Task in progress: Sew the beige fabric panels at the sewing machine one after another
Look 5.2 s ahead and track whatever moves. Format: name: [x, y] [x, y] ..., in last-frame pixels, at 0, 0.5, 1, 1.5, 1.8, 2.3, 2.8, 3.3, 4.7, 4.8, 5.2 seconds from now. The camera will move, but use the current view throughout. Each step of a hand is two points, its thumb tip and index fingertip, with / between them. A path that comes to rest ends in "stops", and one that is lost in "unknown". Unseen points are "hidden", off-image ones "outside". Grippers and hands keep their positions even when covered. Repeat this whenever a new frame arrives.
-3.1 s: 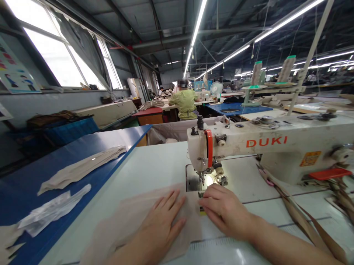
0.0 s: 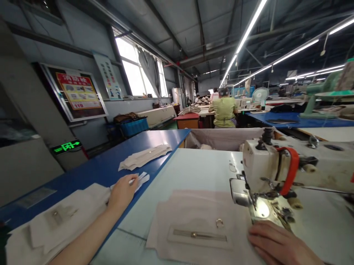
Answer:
beige fabric panel with zipper: [199, 227] [199, 227] [199, 227] [199, 227] [199, 227] [199, 227] [199, 227] [200, 210] [210, 198] stops
right hand: [260, 250]/[245, 242] [261, 248]/[253, 250] [261, 253]/[253, 251] [261, 255]/[254, 253] [262, 255]/[255, 252] [260, 253]/[254, 250] [261, 250]/[254, 248] [257, 228]/[251, 222] [261, 214]/[259, 214] [261, 214]/[259, 213] [262, 217]/[261, 221]

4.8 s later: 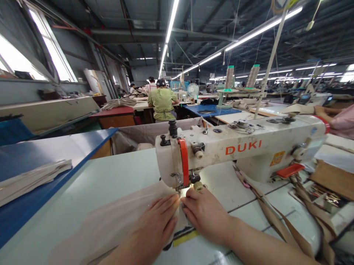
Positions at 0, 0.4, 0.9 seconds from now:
left hand: [174, 217]/[183, 202] [174, 217]/[182, 202] [174, 209]/[180, 197]
right hand: [184, 209]/[183, 209] [185, 212]/[185, 216] [184, 211]/[186, 214]

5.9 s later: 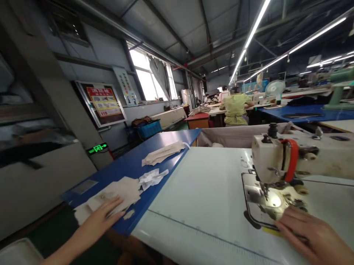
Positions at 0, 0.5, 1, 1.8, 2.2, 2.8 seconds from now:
beige fabric panel with zipper: hidden hidden [101, 181] [211, 188] [222, 188] [215, 192]
right hand: [279, 225]/[285, 235] [279, 226]/[285, 235] [280, 224]/[282, 233] [265, 225]/[268, 225] [257, 219]/[259, 211] [267, 210]/[259, 204]

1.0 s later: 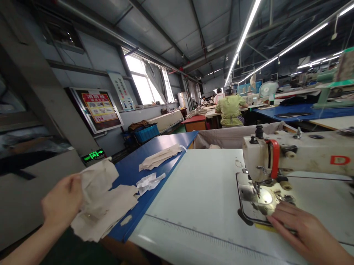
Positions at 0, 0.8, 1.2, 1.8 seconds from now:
beige fabric panel with zipper: [97, 188] [205, 190] [217, 189] [211, 193]
left hand: [81, 174]/[80, 178] [235, 193]/[236, 203] unknown
right hand: [270, 220]/[272, 229] [257, 222]/[260, 222] [250, 217]/[252, 209] [258, 208]/[252, 203]

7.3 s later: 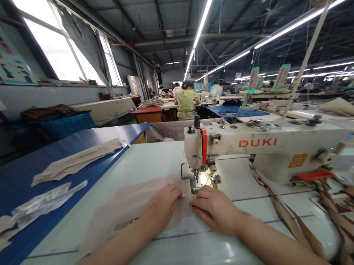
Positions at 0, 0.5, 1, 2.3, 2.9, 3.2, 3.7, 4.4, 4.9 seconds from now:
beige fabric panel with zipper: [136, 215] [136, 215] [136, 215] [136, 215] [141, 204] [141, 204] [146, 197] [154, 188] [153, 191]
small white label strip: [180, 195] [182, 189] [183, 193] [173, 188] [171, 189] [171, 189] [175, 183] [177, 180] [178, 180]
left hand: [174, 196]/[180, 200] [180, 189]/[185, 193] [182, 193]/[187, 198] [182, 194]/[189, 198] [183, 199]/[190, 194] [184, 201]/[191, 192] [191, 194]/[195, 186] [192, 191]/[197, 183] [192, 191]/[198, 182]
right hand: [195, 210]/[191, 211] [193, 210]/[191, 210] [194, 208]/[191, 208] [195, 205]/[193, 209] [195, 200]/[193, 199] [195, 199]/[195, 199] [198, 191]/[197, 191] [200, 188]/[199, 190] [200, 187]/[199, 190]

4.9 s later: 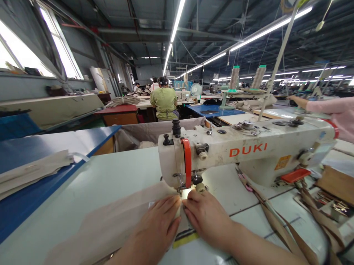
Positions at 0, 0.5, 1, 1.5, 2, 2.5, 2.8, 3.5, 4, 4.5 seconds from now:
beige fabric panel with zipper: [119, 230] [118, 230] [120, 223] [120, 222] [115, 236] [112, 238] [115, 235] [115, 234] [115, 233] [116, 227]

